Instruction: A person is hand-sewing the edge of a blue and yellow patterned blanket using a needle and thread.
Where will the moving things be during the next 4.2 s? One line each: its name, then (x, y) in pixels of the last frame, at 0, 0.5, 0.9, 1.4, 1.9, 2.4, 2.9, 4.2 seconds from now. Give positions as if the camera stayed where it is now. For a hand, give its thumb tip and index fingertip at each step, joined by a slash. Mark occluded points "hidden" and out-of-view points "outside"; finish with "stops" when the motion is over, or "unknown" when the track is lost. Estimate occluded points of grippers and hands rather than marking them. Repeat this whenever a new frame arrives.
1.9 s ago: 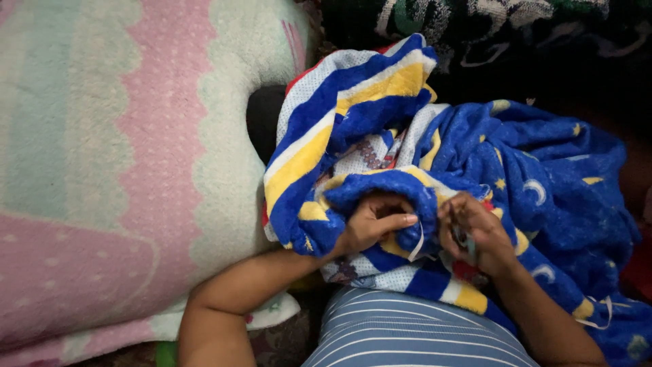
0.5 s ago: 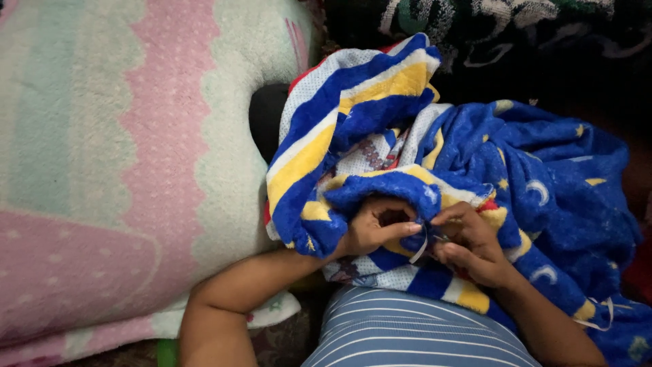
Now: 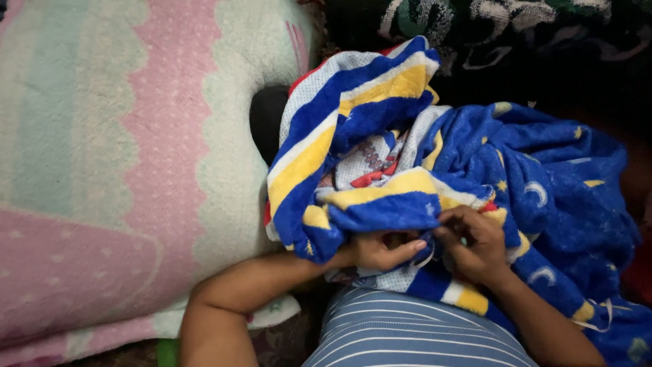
small thread snips: (461, 239) (464, 226) (466, 217) (460, 228) (476, 236) (447, 256) (444, 251) (444, 249)
left hand: (434, 244)/(432, 236) (342, 175)/(344, 154) (336, 152)/(344, 116) (431, 240)/(423, 230) (423, 230)/(420, 226) (419, 229)/(417, 226) stops
right hand: (438, 228)/(438, 223) (500, 236)/(499, 230) (445, 222)/(446, 220) (437, 226)/(438, 225) (493, 233)/(467, 217) (445, 239)/(427, 239) (445, 238)/(428, 239) (445, 232)/(427, 237)

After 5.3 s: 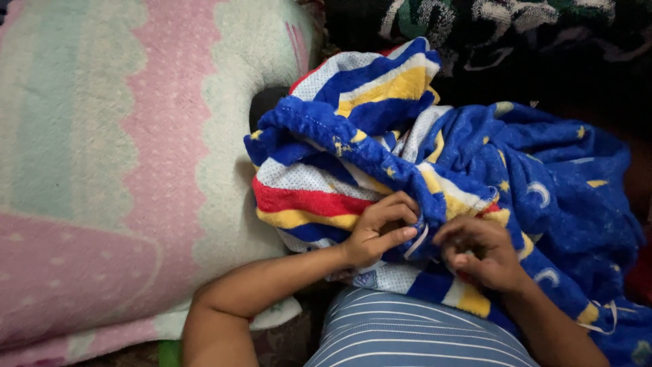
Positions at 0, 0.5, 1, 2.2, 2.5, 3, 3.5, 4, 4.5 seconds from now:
small thread snips: (469, 251) (462, 241) hidden (439, 234) (439, 235) (471, 245) (458, 231) (452, 235) (445, 238)
left hand: (414, 230)/(416, 231) (431, 239)/(417, 233) (426, 230)/(418, 228) (421, 228)/(422, 223) (419, 228)/(422, 223) (420, 234)/(423, 231) (429, 237)/(420, 236) (424, 234)/(417, 235) (420, 227)/(414, 230)
right hand: (444, 250)/(438, 234) (433, 234)/(434, 225) (472, 252)/(444, 230) (446, 241)/(430, 222) (443, 238)/(429, 219) (444, 239)/(445, 212) (438, 231)/(434, 228) (449, 257)/(431, 241) (449, 240)/(431, 231)

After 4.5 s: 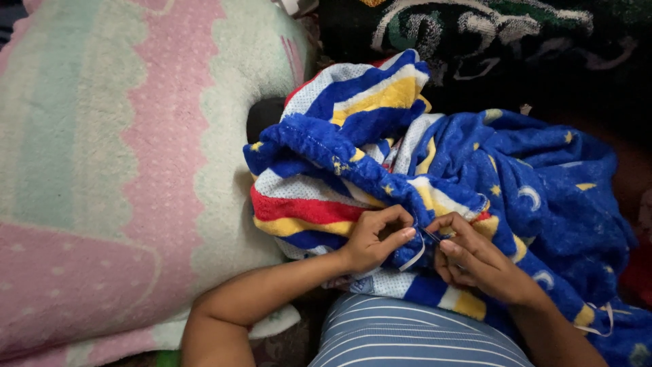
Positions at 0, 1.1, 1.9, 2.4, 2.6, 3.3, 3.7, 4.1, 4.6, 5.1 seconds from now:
small thread snips: (439, 242) hidden (459, 238) (437, 242) (435, 239) (434, 236) (432, 239) (435, 240) (455, 249) (453, 236)
left hand: (414, 230)/(408, 234) (415, 236)/(412, 241) (419, 237)/(413, 244) (416, 235)/(409, 240) (415, 234)/(410, 238) (412, 227)/(412, 235) (415, 233)/(413, 237) (417, 236)/(415, 242) (423, 251)/(413, 249) (418, 238)/(411, 243)
right hand: (442, 243)/(426, 235) (432, 252)/(430, 230) (441, 236)/(432, 226) (440, 251)/(425, 232) (440, 246)/(424, 230) (440, 241)/(424, 223) (437, 246)/(425, 221) (432, 242)/(423, 232) (425, 243)/(430, 232) (446, 236)/(439, 223)

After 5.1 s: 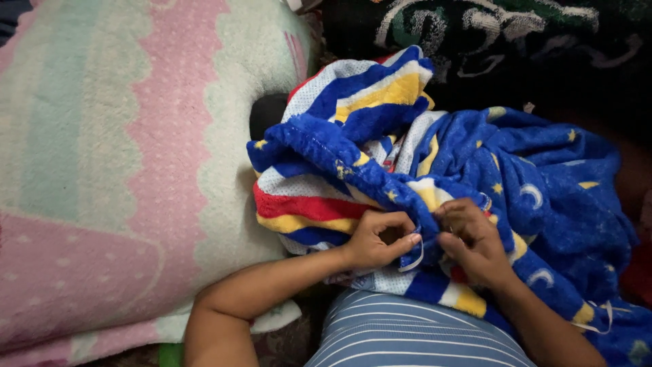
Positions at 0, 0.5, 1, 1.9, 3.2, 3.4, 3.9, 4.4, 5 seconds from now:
small thread snips: (455, 232) (440, 236) (443, 243) (435, 240) (431, 238) (432, 241) (457, 247) (463, 249) (452, 221)
left hand: (420, 235)/(413, 240) (417, 233)/(409, 237) (419, 233)/(410, 239) (417, 234)/(410, 242) (416, 234)/(406, 244) (415, 233)/(405, 242) (417, 242)/(404, 249) (425, 249)/(410, 250) (419, 231)/(410, 230)
right hand: (448, 232)/(442, 219) (441, 241)/(426, 229) (442, 237)/(429, 225) (436, 246)/(426, 226) (432, 243)/(423, 229) (436, 246)/(426, 227) (424, 247)/(429, 225) (430, 241)/(432, 235) (434, 226)/(430, 223)

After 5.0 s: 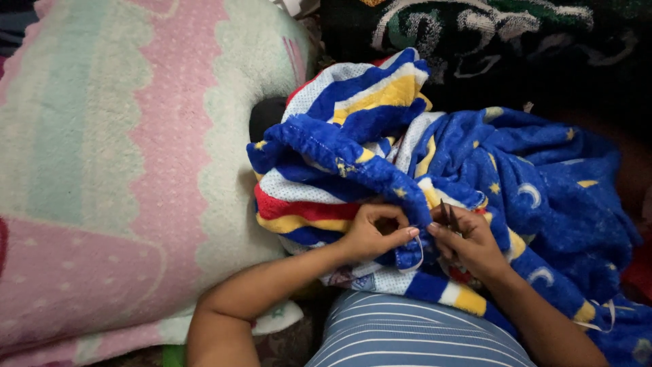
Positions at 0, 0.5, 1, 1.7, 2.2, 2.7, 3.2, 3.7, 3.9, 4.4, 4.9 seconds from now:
small thread snips: (450, 221) (455, 232) (433, 235) (431, 233) (435, 240) (440, 239) (459, 265) (450, 233) (451, 233) (479, 250) (423, 243)
left hand: (417, 231)/(408, 230) (419, 229)/(413, 218) (413, 223)/(407, 217) (414, 216)/(408, 208) (413, 216)/(408, 209) (410, 221)/(402, 212) (421, 254)/(410, 256) (418, 230)/(403, 227) (415, 233)/(405, 221) (412, 230)/(402, 217) (402, 241)/(403, 222)
right hand: (432, 226)/(429, 223) (451, 230)/(443, 209) (434, 240)/(417, 228) (435, 233)/(421, 215) (439, 233)/(423, 214) (445, 231)/(424, 205) (429, 257)/(436, 241) (422, 238)/(418, 226) (421, 233)/(419, 227) (498, 243)/(442, 235) (437, 245)/(416, 236)

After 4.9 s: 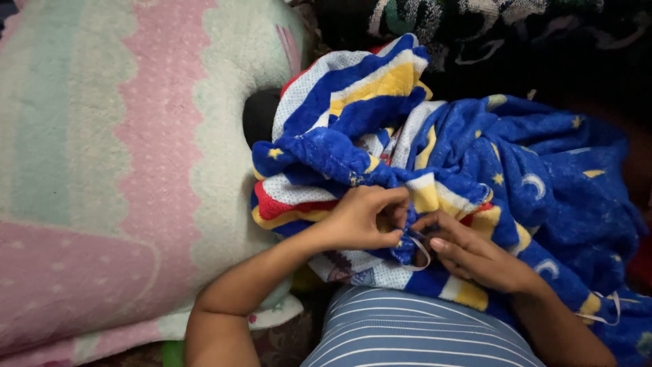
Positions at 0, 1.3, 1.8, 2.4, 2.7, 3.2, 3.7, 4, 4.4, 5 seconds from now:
small thread snips: (422, 239) (421, 241) (419, 241) (419, 239) (421, 234) (455, 235) (454, 226) (461, 218) (426, 230) (431, 236)
left hand: (400, 236)/(401, 218) (392, 233)/(383, 219) (394, 233)/(382, 218) (398, 233)/(381, 220) (397, 235)/(382, 220) (419, 250)/(408, 233) (416, 227)/(401, 225) (411, 224)/(396, 223) (408, 219)/(400, 222) (409, 216)/(396, 221)
right hand: (436, 240)/(414, 231) (432, 241)/(413, 237) (428, 241)/(408, 235) (426, 238)/(413, 230) (425, 236)/(413, 227) (421, 236)/(423, 231) (428, 226)/(426, 227) (446, 223)/(433, 215) (434, 233)/(413, 228) (434, 225)/(414, 220)

